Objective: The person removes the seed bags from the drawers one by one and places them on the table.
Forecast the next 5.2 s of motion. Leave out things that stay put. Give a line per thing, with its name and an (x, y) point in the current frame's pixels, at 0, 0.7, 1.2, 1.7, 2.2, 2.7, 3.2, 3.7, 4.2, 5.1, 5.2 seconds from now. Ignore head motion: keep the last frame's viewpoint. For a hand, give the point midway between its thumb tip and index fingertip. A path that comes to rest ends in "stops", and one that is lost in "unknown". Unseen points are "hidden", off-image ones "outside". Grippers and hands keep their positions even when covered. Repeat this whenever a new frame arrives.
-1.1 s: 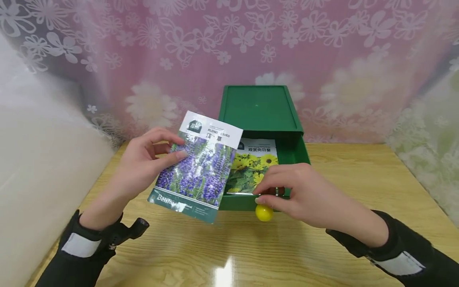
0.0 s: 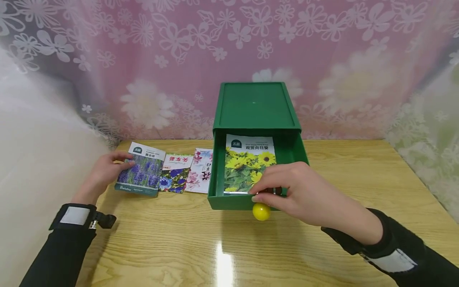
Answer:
sunflower seed bag: (250, 163) (250, 163) (250, 163) (250, 163) (250, 165) (251, 165) (256, 165) (260, 159) (246, 166) (213, 176) (202, 177)
left hand: (139, 159) (139, 166) (165, 144) (211, 141) (234, 162) (233, 168) (247, 150) (245, 145) (226, 146) (204, 161) (194, 161)
right hand: (255, 201) (255, 201) (255, 201) (260, 181) (267, 166) (271, 168) (269, 173) (266, 163) (271, 158) (264, 197) (263, 203)

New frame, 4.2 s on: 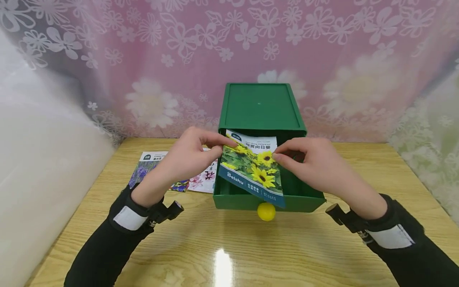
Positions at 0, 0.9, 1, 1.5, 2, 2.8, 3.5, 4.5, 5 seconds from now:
sunflower seed bag: (252, 167) (220, 176) (209, 176) (153, 159) (125, 167) (122, 174) stops
green drawer with yellow knob: (265, 195) (265, 195) (265, 195) (265, 195) (265, 195) (265, 195) (265, 195) (266, 175) (266, 172)
left hand: (231, 146) (209, 160) (199, 160) (143, 149) (115, 156) (116, 166) (176, 135) (231, 123) (230, 125)
right hand: (276, 159) (269, 197) (268, 203) (267, 205) (269, 203) (268, 203) (272, 202) (265, 220) (263, 214)

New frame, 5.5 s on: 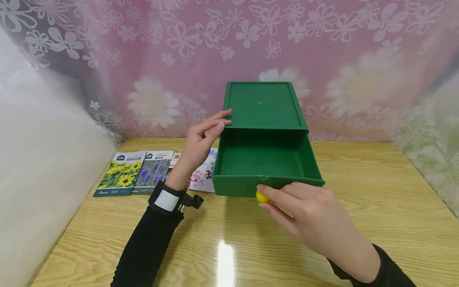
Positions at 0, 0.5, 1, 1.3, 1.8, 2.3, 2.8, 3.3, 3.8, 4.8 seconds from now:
green drawer with yellow knob: (265, 167) (265, 162) (265, 160) (265, 159) (265, 153) (264, 149) (264, 146) (264, 143) stops
right hand: (262, 201) (262, 192) (262, 187) (262, 182) (264, 171) (266, 164) (266, 163) (267, 162) (270, 160) (262, 168)

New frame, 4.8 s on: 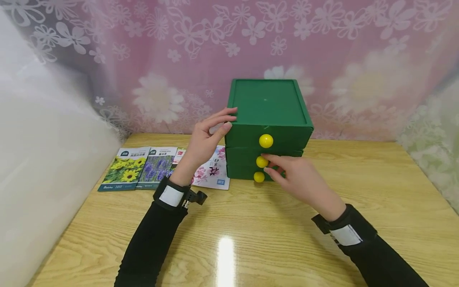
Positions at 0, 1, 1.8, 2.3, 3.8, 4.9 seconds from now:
green drawer with yellow knob: (264, 158) (263, 161) (264, 170) (265, 181) (264, 201) (264, 204)
left hand: (236, 123) (236, 123) (235, 122) (235, 122) (235, 122) (229, 144)
right hand: (266, 166) (264, 169) (263, 186) (265, 201) (261, 237) (290, 200)

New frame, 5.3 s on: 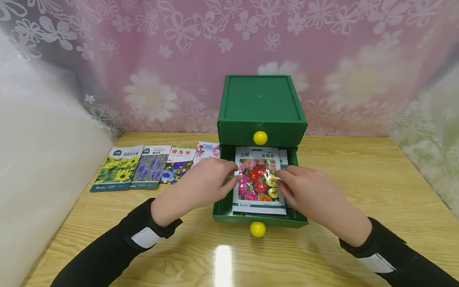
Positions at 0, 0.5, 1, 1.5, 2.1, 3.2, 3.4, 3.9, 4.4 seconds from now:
white moss rose seed bag: (258, 178) (258, 177) (257, 179) (255, 180) (266, 182) (333, 179) (346, 174) (324, 171) (311, 172)
left hand: (241, 179) (243, 182) (245, 181) (243, 174) (249, 173) (272, 190) (270, 191) (268, 192) (264, 192)
right hand: (279, 182) (274, 178) (271, 179) (272, 175) (283, 173) (351, 163) (363, 159) (340, 159) (318, 162)

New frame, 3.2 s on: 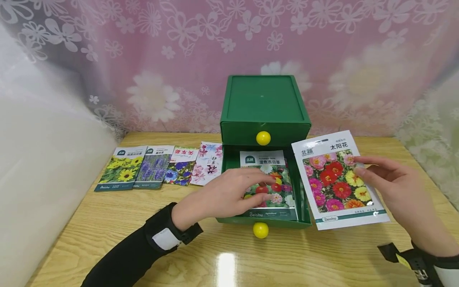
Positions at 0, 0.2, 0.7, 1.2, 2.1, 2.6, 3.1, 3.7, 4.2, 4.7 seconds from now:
white moss rose seed bag: (337, 180) (350, 175) (328, 171) (315, 172) (313, 179) (309, 160) stops
mixed zinnia seed bag: (269, 185) (269, 185) (269, 185) (269, 185) (269, 185) (269, 185) (264, 183) (261, 184) (261, 179) (266, 177)
left hand: (275, 190) (273, 192) (271, 193) (267, 192) (262, 190) (265, 192) (258, 195) (252, 185) (250, 182) (253, 176)
right hand: (356, 164) (368, 159) (344, 159) (322, 162) (319, 167) (312, 158) (280, 181) (277, 184) (277, 181) (283, 174)

